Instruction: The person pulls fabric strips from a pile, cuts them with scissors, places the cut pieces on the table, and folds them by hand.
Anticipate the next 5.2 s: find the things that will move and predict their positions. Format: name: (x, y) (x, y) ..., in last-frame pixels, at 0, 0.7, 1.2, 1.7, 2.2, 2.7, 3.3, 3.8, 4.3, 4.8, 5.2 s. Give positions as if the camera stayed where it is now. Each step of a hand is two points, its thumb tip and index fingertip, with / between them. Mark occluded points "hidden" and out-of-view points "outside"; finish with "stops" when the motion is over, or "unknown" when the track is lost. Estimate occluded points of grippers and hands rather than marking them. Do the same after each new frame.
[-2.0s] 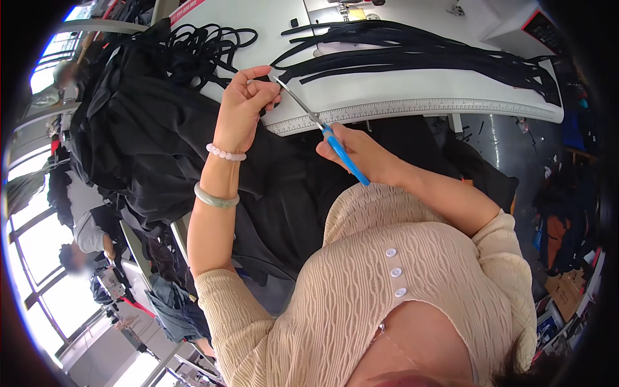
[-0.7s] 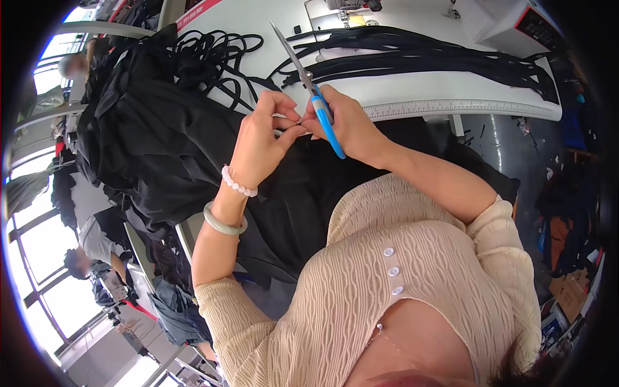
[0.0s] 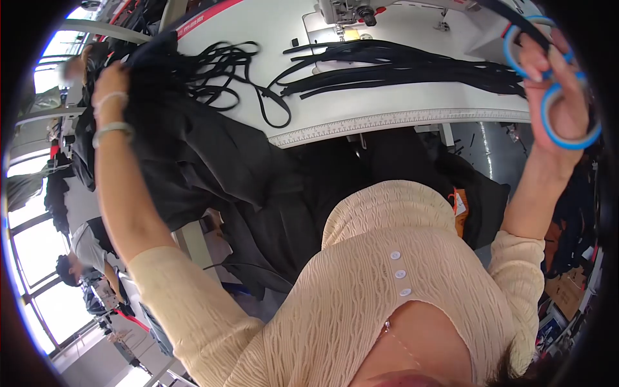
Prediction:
blue-handled scissors: (551, 73) (585, 116) (586, 117) (570, 99) (558, 85) (458, 90) (324, 133) (323, 129) (301, 141) (297, 143) (291, 141)
tangled pile of black fabric cord: (215, 74) (205, 66) (250, 42) (214, 60) (200, 69) (210, 61) (211, 63) (205, 66) (201, 68) (197, 70) (191, 69)
left hand: (120, 71)/(119, 70) (188, 101)/(194, 91) (267, 122)/(261, 113) (258, 102)/(255, 110) (254, 102)/(253, 105) (293, 98)/(288, 101) (290, 95)/(290, 103) (273, 95)/(279, 87) (259, 96)/(260, 83) (250, 101)/(251, 77) (252, 104)/(247, 77)
right hand: (558, 64)/(548, 42) (580, 102)/(581, 99) (578, 111)/(578, 107) (556, 92)/(558, 90) (543, 83)/(545, 84) (444, 103)/(433, 112) (316, 143)/(321, 165) (316, 140)/(323, 163) (299, 157)/(315, 164) (295, 157)/(302, 169) (289, 152)/(298, 164)

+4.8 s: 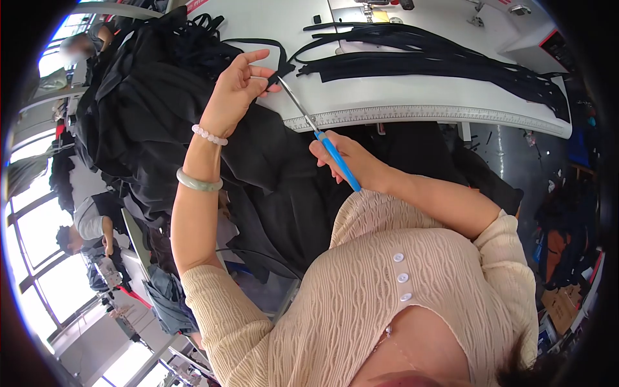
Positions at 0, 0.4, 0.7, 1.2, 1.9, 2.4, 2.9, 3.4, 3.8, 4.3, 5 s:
blue-handled scissors: (317, 131) (311, 128) (313, 133) (365, 157) (407, 158) (404, 158) (462, 146) (475, 24) (441, 8) stops
tangled pile of black fabric cord: (205, 45) (199, 44) (202, 42) (199, 41) (202, 27) (78, 58) hidden hidden hidden hidden hidden
small black fabric scrap: hidden hidden (301, 88) (301, 88) (301, 88) (301, 88) (301, 88) (301, 88) (301, 88) (321, 90) hidden
left hand: (265, 80)/(267, 54) (267, 84)/(262, 54) (265, 89)/(261, 59) (267, 85)/(258, 30) (194, 46)/(185, 35) (77, 76)/(67, 75) (166, 35)/(168, 16) (308, 71)/(304, 62) (294, 76)/(291, 73) (344, 84)/(341, 77) (405, 80)/(408, 26)
right hand: (313, 146)/(320, 158) (307, 140)/(315, 153) (308, 145)/(325, 162) (364, 177)/(379, 172) (409, 173)/(420, 162) (403, 170)/(414, 156) (452, 153)/(464, 136) (473, 22)/(484, 15) outside (438, 26)/(437, 19) (462, 80)/(457, 42)

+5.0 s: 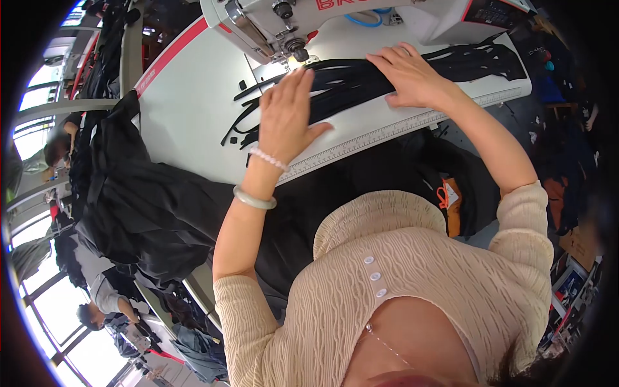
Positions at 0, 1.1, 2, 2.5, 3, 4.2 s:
bundle of cut black fabric strips: (358, 83) (359, 211) (358, 192) (367, 185) (369, 184) (421, 183)
left hand: (328, 124)/(312, 74) (293, 244)/(284, 227) (294, 233)/(290, 226) (296, 237)/(294, 225) (298, 239)/(295, 225) (419, 162)/(419, 167)
right hand: (390, 95)/(374, 57) (444, 180)/(439, 172) (419, 166)/(417, 163) (429, 176)/(435, 169) (424, 159)/(423, 163) (447, 170)/(438, 165)

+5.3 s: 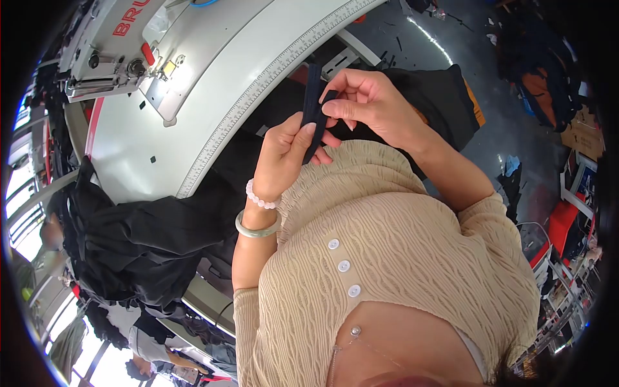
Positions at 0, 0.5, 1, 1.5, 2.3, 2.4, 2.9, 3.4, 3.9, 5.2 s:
single black fabric strip: (314, 114) (311, 119) (313, 127) (274, 136) (221, 189) (216, 200) (227, 137) (230, 174) (225, 189) (229, 97)
left hand: (312, 123)/(330, 122) (304, 129)/(322, 122) (306, 135)/(324, 122) (274, 215)/(283, 216) (216, 244)/(199, 223) (220, 214)/(187, 176) (233, 148)/(239, 127) (211, 169)/(274, 151) (206, 173)/(272, 173) (213, 132)/(227, 133)
right hand: (325, 108)/(330, 105) (328, 102)/(325, 88) (322, 106)/(317, 98) outside (222, 139)/(216, 128) (215, 173)/(210, 163) (222, 137)/(220, 114) (222, 114)/(196, 92) (203, 105)/(175, 89) (249, 32)/(244, 26)

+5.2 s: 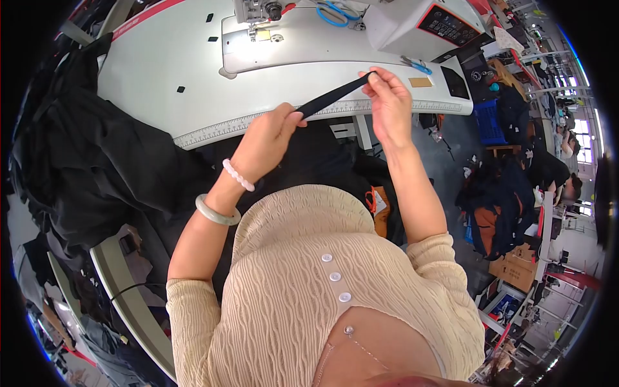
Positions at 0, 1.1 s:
single black fabric strip: (324, 101) (286, 82)
left hand: (298, 113)/(297, 122) (265, 87)/(259, 94)
right hand: (372, 76)/(369, 69) (337, 18)/(343, 8)

